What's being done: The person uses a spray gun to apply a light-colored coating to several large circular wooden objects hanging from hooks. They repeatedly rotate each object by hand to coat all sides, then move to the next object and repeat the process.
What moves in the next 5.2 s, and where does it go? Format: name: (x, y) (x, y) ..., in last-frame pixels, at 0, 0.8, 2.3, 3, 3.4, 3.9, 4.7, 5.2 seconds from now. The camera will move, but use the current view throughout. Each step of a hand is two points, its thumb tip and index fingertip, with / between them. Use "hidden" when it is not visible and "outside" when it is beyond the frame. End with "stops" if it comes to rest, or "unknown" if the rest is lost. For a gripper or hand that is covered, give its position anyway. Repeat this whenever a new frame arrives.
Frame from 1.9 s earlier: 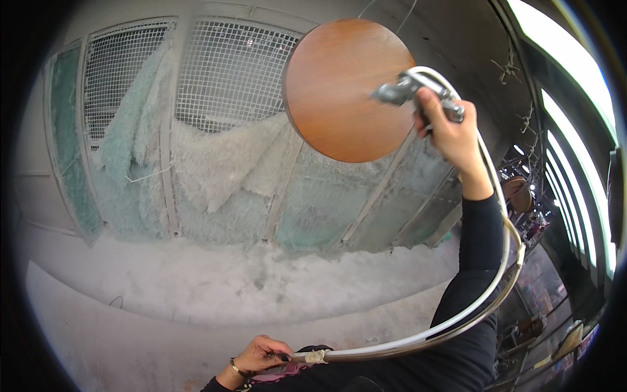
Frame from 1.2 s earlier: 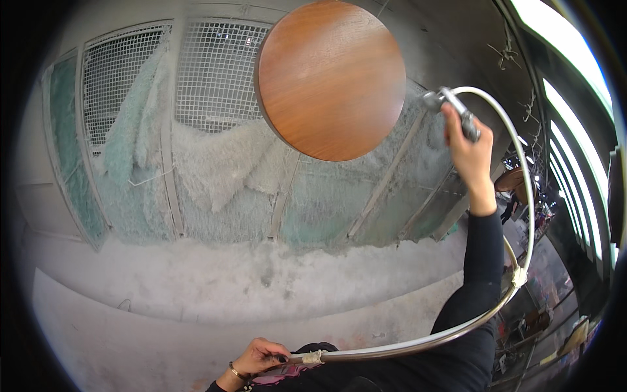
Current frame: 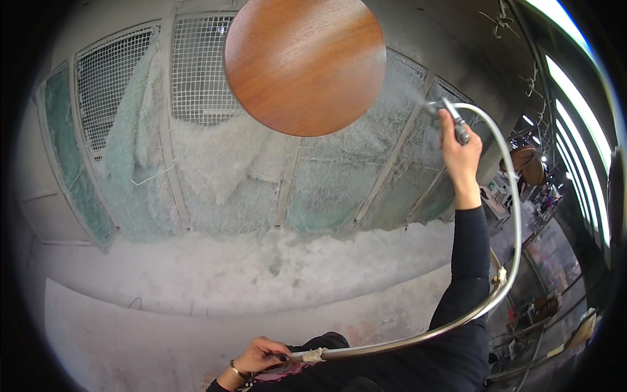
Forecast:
metal spray gun: (452, 116) (440, 176) (498, 298) (515, 275) (523, 268) (520, 261) (519, 270) (521, 271)
white and tan spray hoses: (460, 321) (472, 324) (512, 329) (530, 295) (537, 285) (534, 280) (520, 279) (521, 278)
left hand: (286, 358)/(290, 356) (307, 358)/(309, 356) (486, 268)/(487, 269) (499, 259)/(502, 258) (505, 254)/(507, 253) (505, 248)/(506, 250) stops
right hand: (437, 122)/(438, 118) (434, 190)/(433, 176) (506, 301)/(496, 302) (520, 277)/(514, 280) (527, 267)/(522, 271) (523, 260)/(519, 261) (522, 271)/(521, 271) (524, 271)/(523, 272)

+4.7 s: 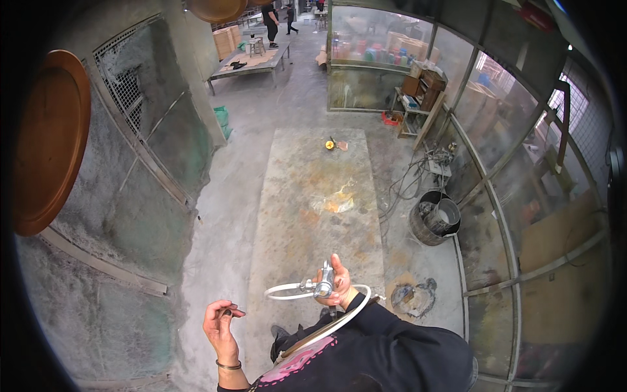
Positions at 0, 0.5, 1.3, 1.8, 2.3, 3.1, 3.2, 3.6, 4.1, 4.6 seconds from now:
metal spray gun: (326, 281) (334, 279) (348, 276) (348, 286) (353, 297) (305, 298) (302, 299) (304, 304) stops
white and tan spray hoses: (348, 316) (349, 316) (356, 316) (360, 315) (359, 322) (378, 324) stops
left hand: (228, 310)/(228, 304) (231, 311)/(232, 306) (240, 309)/(241, 304) (250, 311)/(250, 308) (264, 314)/(265, 314) (224, 310)/(229, 315) (221, 311)/(225, 319) (225, 312)/(227, 330) (235, 308)/(235, 324) (264, 313)/(259, 323)
right hand: (337, 254)/(334, 286) (344, 251)/(340, 283) (358, 251)/(343, 273) (358, 261)/(342, 283) (361, 277)/(348, 299) (316, 281)/(307, 305) (315, 282)/(310, 308) (315, 287)/(309, 311) (313, 289)/(312, 314) (315, 288)/(315, 314)

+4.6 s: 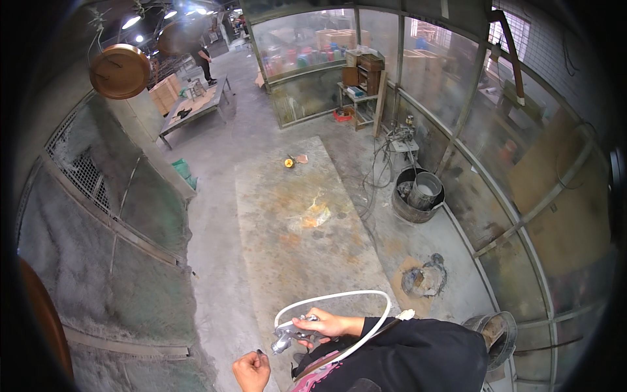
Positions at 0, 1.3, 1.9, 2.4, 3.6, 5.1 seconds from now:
metal spray gun: (292, 334) (294, 350) (291, 352) (287, 352) (282, 354) (136, 367)
white and tan spray hoses: (372, 333) (370, 334) (374, 331) (370, 328) (280, 319) outside
left hand: (261, 354)/(260, 364) (286, 365)/(280, 367) (289, 364)/(283, 365) (287, 365)/(283, 364) (255, 386)/(260, 374) outside
right hand: (293, 320)/(305, 343) (289, 339)/(307, 355) (291, 346)/(297, 355) (291, 346)/(285, 351) (271, 341)/(281, 351) (135, 349)/(133, 367)

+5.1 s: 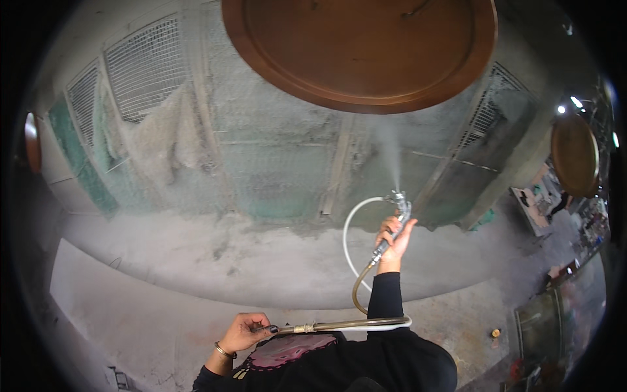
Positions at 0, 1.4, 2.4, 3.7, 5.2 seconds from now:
metal spray gun: (398, 214) hidden (126, 108) (265, 58) (216, 154)
white and tan spray hoses: (382, 323) hidden (99, 356) hidden outside
left hand: (272, 330)/(267, 333) (188, 352)/(192, 356) (157, 336)/(160, 336) (167, 341)/(169, 340) (158, 345)/(163, 344)

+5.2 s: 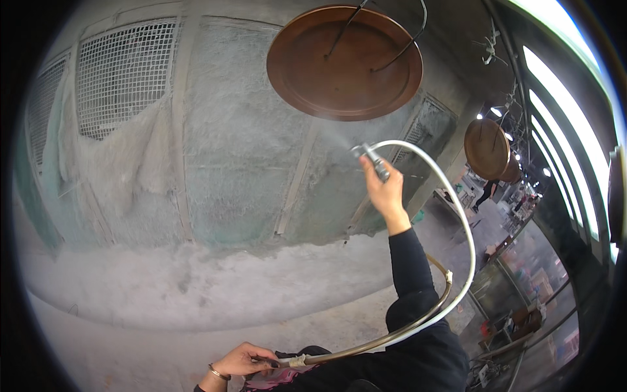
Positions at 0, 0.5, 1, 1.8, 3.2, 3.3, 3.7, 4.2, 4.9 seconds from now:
metal spray gun: (371, 160) (376, 299) (365, 267) (370, 264) hidden hidden (363, 265) (471, 125) outside
white and tan spray hoses: (431, 318) (413, 323) (407, 267) (391, 259) hidden hidden (389, 264) (438, 270) outside
round wooden tabletop: (345, 63) (345, 63) (318, 66) (245, 78) (247, 66) (256, 70) (260, 75) stops
left hand: (273, 365)/(277, 362) (318, 122)/(347, 82) (434, 15)/(431, 6) outside outside outside (290, 239)/(262, 211) (290, 342)/(290, 334) (181, 334)/(197, 329)
right hand: (365, 160)/(367, 161) (370, 295)/(367, 302) (365, 272)/(364, 278) (370, 265)/(370, 275) (352, 271)/(349, 278) (353, 270)/(351, 267) (364, 263)/(362, 275) (482, 125)/(466, 124) outside

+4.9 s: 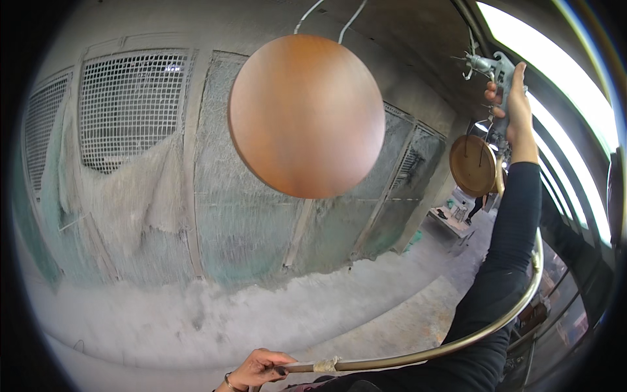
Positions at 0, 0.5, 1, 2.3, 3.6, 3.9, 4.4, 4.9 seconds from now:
metal spray gun: (498, 76) (463, 28) outside (430, 212) (48, 156) (41, 118) outside outside
white and tan spray hoses: (470, 339) (489, 349) (494, 263) (467, 296) hidden hidden hidden hidden
left hand: (284, 369)/(296, 361) (257, 361)/(275, 359) (251, 351)/(274, 350) (329, 368)/(333, 355) outside outside outside outside
right hand: (516, 63)/(494, 73) outside/(458, 23) outside (440, 233)/(433, 206) (48, 175)/(57, 140) (35, 130)/(45, 98) outside outside

